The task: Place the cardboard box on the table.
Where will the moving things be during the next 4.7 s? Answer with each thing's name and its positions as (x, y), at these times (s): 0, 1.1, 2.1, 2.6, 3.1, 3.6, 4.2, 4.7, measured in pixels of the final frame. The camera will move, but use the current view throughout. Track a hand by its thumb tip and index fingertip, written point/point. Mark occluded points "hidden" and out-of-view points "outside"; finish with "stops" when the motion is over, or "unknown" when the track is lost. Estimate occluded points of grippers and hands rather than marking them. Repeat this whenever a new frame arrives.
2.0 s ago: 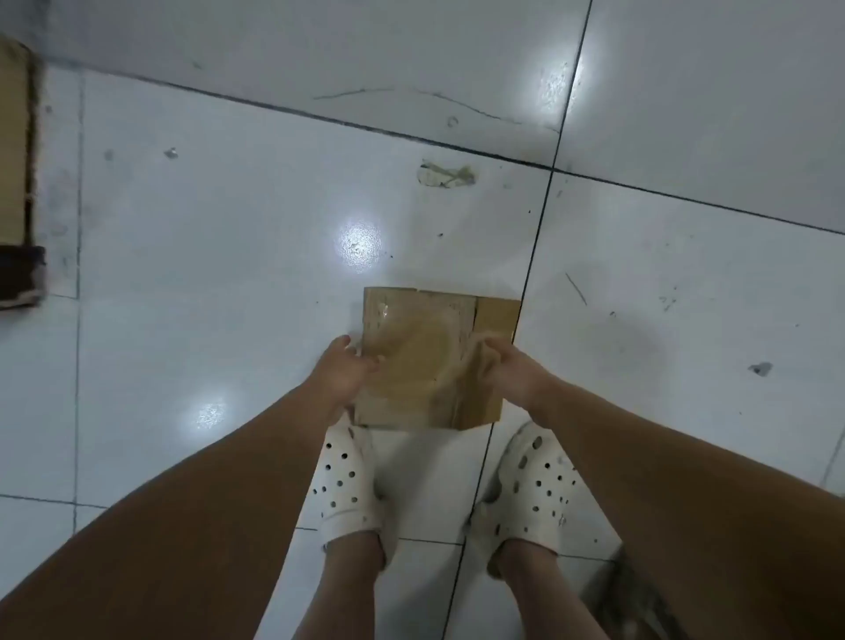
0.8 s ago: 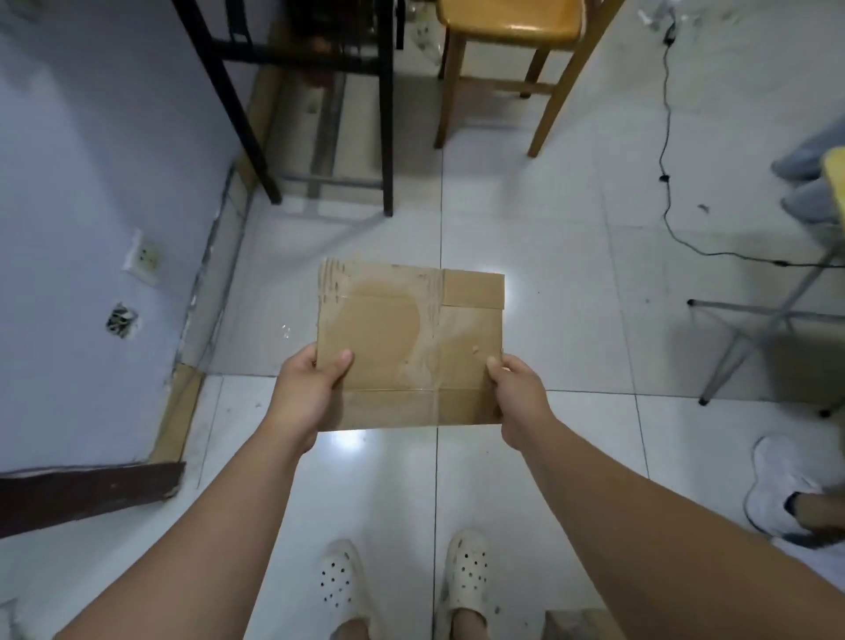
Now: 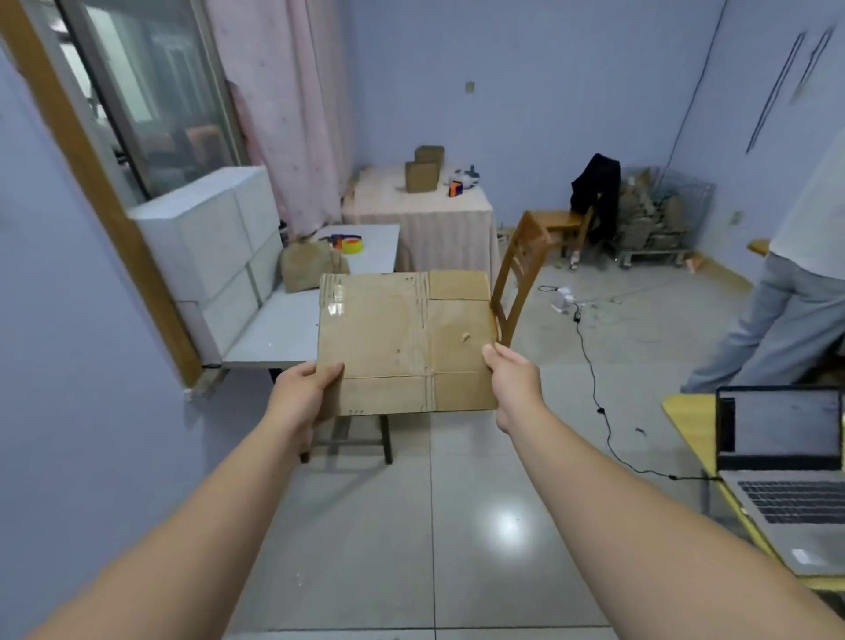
small brown cardboard box: (407, 343) (421, 249) (417, 218) (460, 205) (480, 197) (490, 185) (491, 180) (457, 179)
left hand: (342, 362)/(347, 367) (364, 266)/(367, 265) (375, 226)/(378, 228) (426, 211)/(427, 212) (448, 204)/(450, 206) (462, 191)/(464, 193) (466, 188)/(467, 190) (436, 186)/(437, 187)
right hand: (485, 345)/(490, 343) (485, 254)/(490, 252) (460, 224)/(464, 225) (502, 210)/(504, 213) (517, 199)/(517, 201) (522, 188)/(523, 191) (521, 180)/(520, 183) (486, 177)/(484, 180)

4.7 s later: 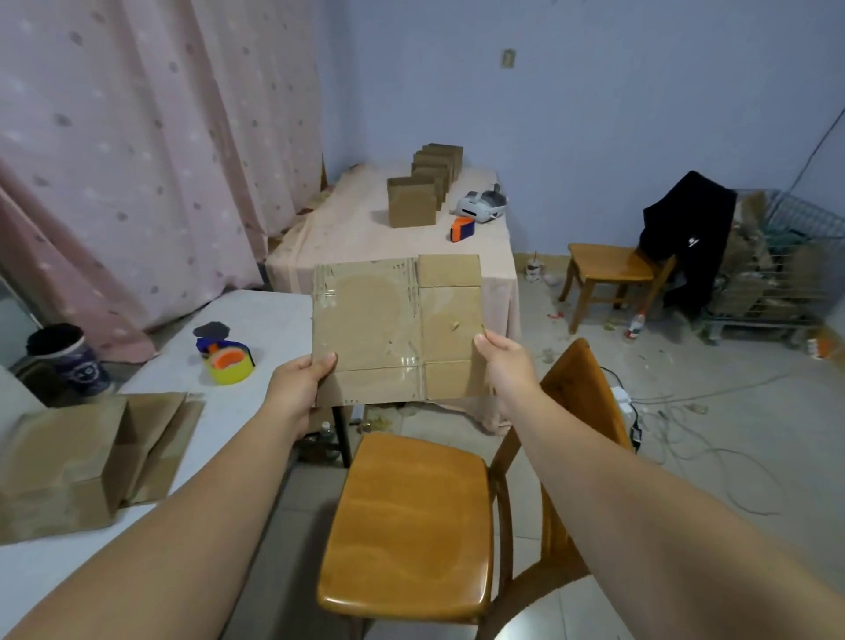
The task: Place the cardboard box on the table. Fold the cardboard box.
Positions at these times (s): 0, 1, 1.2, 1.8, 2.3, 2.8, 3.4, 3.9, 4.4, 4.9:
small brown cardboard box: (399, 330) (329, 297) (308, 305) (116, 362) (9, 432) outside (53, 429) (67, 434) (90, 390) (193, 382)
left hand: (334, 352)/(340, 351) (280, 319)/(283, 313) (262, 327)/(267, 325) (47, 389)/(66, 395) outside outside (20, 470)/(28, 469) (35, 472)/(41, 474) (74, 425)/(53, 428) (187, 395)/(139, 404)
right hand: (480, 335)/(477, 328) (387, 295)/(383, 293) (365, 301)/(363, 300) (189, 336)/(189, 336) (95, 389)/(99, 388) (62, 403)/(69, 403) (103, 386)/(112, 394) (117, 389)/(112, 396) (142, 356)/(126, 352) (214, 338)/(174, 332)

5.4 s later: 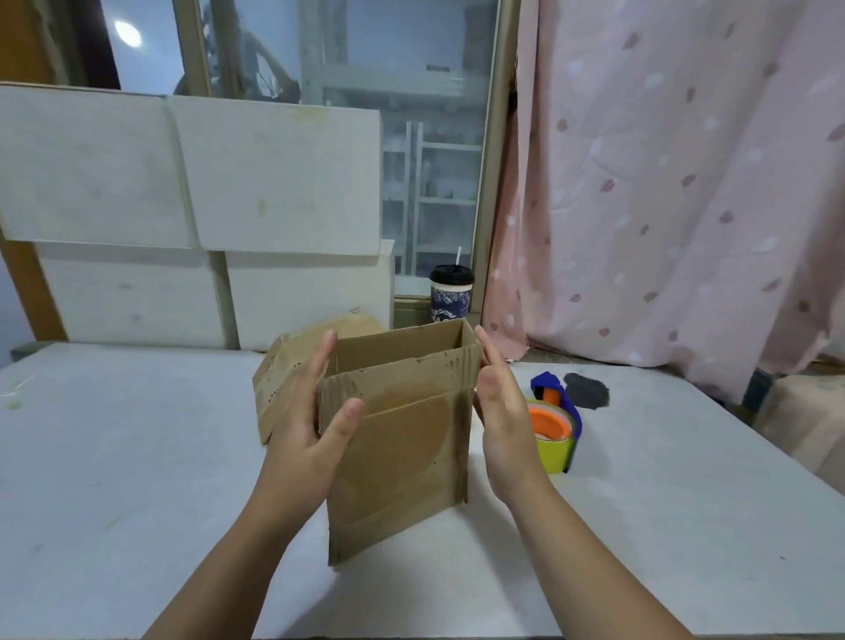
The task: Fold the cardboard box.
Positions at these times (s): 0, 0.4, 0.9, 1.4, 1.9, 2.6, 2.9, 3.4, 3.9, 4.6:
small brown cardboard box: (397, 435) (407, 433) (394, 429) (403, 448) (409, 460) (410, 384) (418, 395) (418, 431) (418, 437) (410, 470)
left hand: (360, 398)/(342, 324) (390, 410)/(377, 358) (390, 417)/(392, 371) (379, 431)/(377, 416) (380, 425)/(332, 368) (331, 336)/(373, 343) (343, 387)/(377, 396) (351, 440)/(356, 419) (379, 517)/(353, 421) (346, 421)/(337, 370)
right hand: (476, 355)/(468, 328) (473, 344)/(475, 350) (458, 368)/(440, 320) (448, 413)/(445, 397) (462, 415)/(474, 379) (455, 368)/(439, 366) (434, 428)/(427, 427) (431, 465)/(478, 388) (452, 508)/(451, 428) (435, 538)/(451, 436)

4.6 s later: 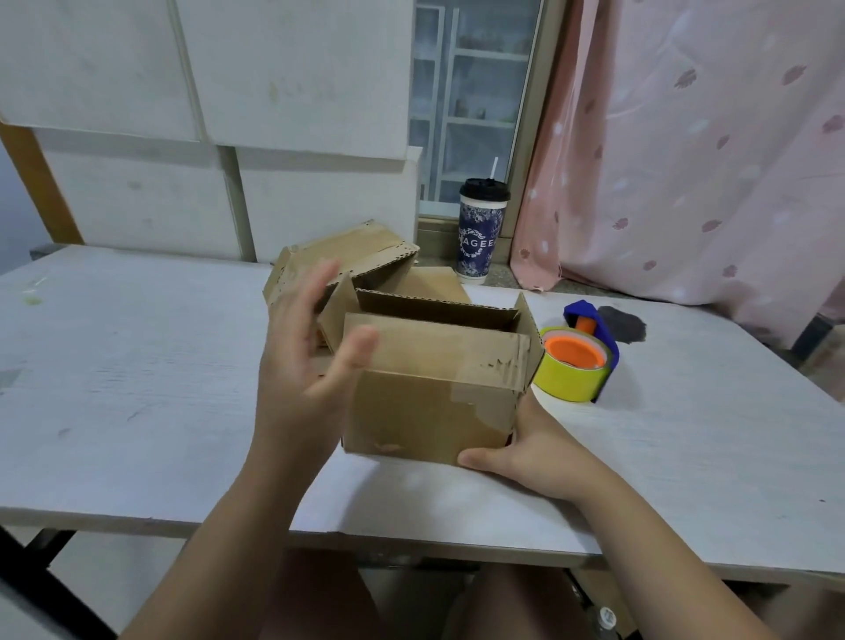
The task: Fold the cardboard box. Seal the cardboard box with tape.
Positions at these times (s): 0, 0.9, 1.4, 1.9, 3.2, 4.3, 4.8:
blue and orange tape dispenser with yellow tape roll: (577, 355) (577, 355) (577, 355) (577, 355) (577, 355) (593, 291) (514, 255)
left hand: (366, 320)/(356, 265) (434, 376)/(400, 358) (405, 345)/(397, 285) (416, 364)/(401, 288) (449, 341)/(450, 352) (450, 337)/(452, 343) (472, 264)/(453, 254)
right hand: (454, 454)/(476, 356) (496, 320)/(470, 252) (519, 310)/(516, 301) (498, 349)/(483, 327) (542, 311)/(541, 299) (568, 314)/(566, 289) (510, 289)/(508, 213)

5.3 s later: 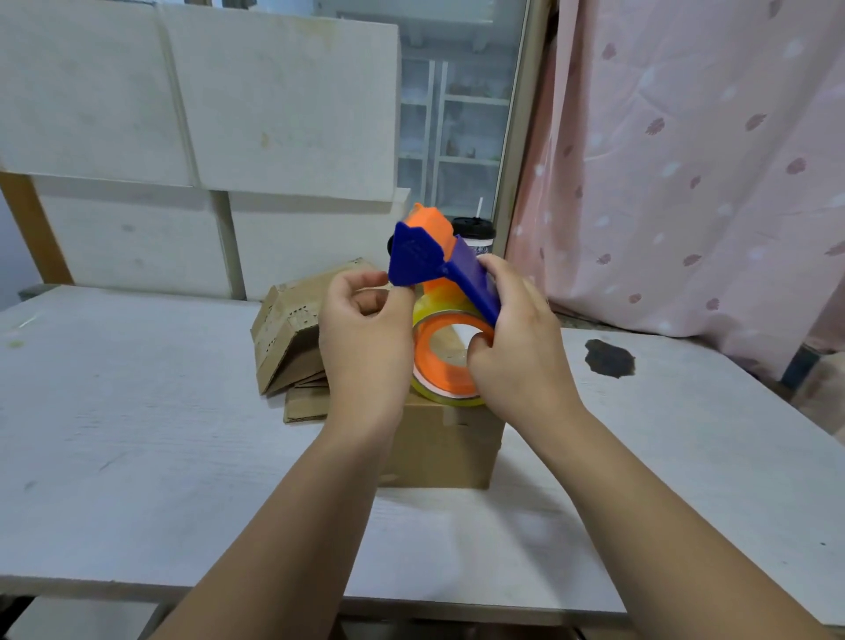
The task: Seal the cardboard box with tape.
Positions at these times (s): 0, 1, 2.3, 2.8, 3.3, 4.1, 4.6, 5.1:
blue and orange tape dispenser with yellow tape roll: (449, 314) (442, 310) (383, 300) (398, 293) (406, 295) (408, 298) stops
left hand: (413, 271)/(391, 266) (362, 298)/(367, 301) (329, 356)/(339, 354) (329, 356)/(338, 359) (331, 356)/(343, 359) (343, 377)/(346, 382) (325, 373)/(345, 355) (330, 380)/(351, 345)
right hand: (478, 339)/(472, 256) (476, 339)/(477, 252) (435, 323)/(427, 276) (436, 304)/(439, 269) (439, 304)/(450, 260) (434, 316)/(451, 261) (434, 319)/(448, 261) (438, 334)/(443, 268)

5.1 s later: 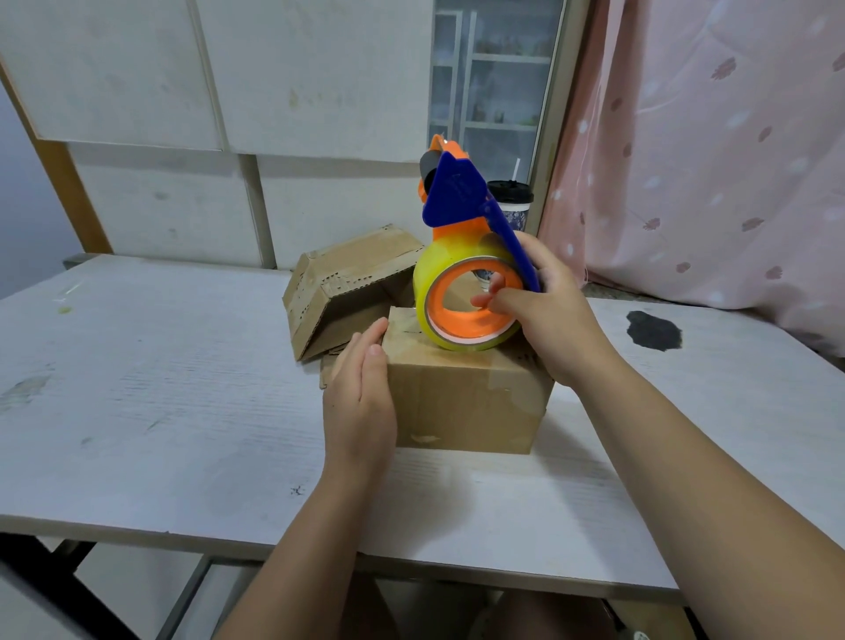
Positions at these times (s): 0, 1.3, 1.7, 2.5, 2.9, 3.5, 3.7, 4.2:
blue and orange tape dispenser with yellow tape roll: (470, 256) (447, 264) (481, 271) (491, 260) (548, 268) (564, 268) (585, 270) (613, 325)
left hand: (369, 345)/(389, 311) (429, 340)/(423, 319) (432, 345)/(419, 321) (433, 348)/(424, 306) (438, 348)/(425, 313) (462, 340)/(430, 300) (457, 341)/(425, 301) (453, 334)/(428, 302)
right hand: (480, 300)/(487, 228) (482, 280)/(464, 218) (517, 284)/(499, 239) (526, 287)/(510, 232) (571, 298)/(564, 249) (582, 300)/(582, 235) (607, 294)/(592, 246) (647, 345)/(627, 297)

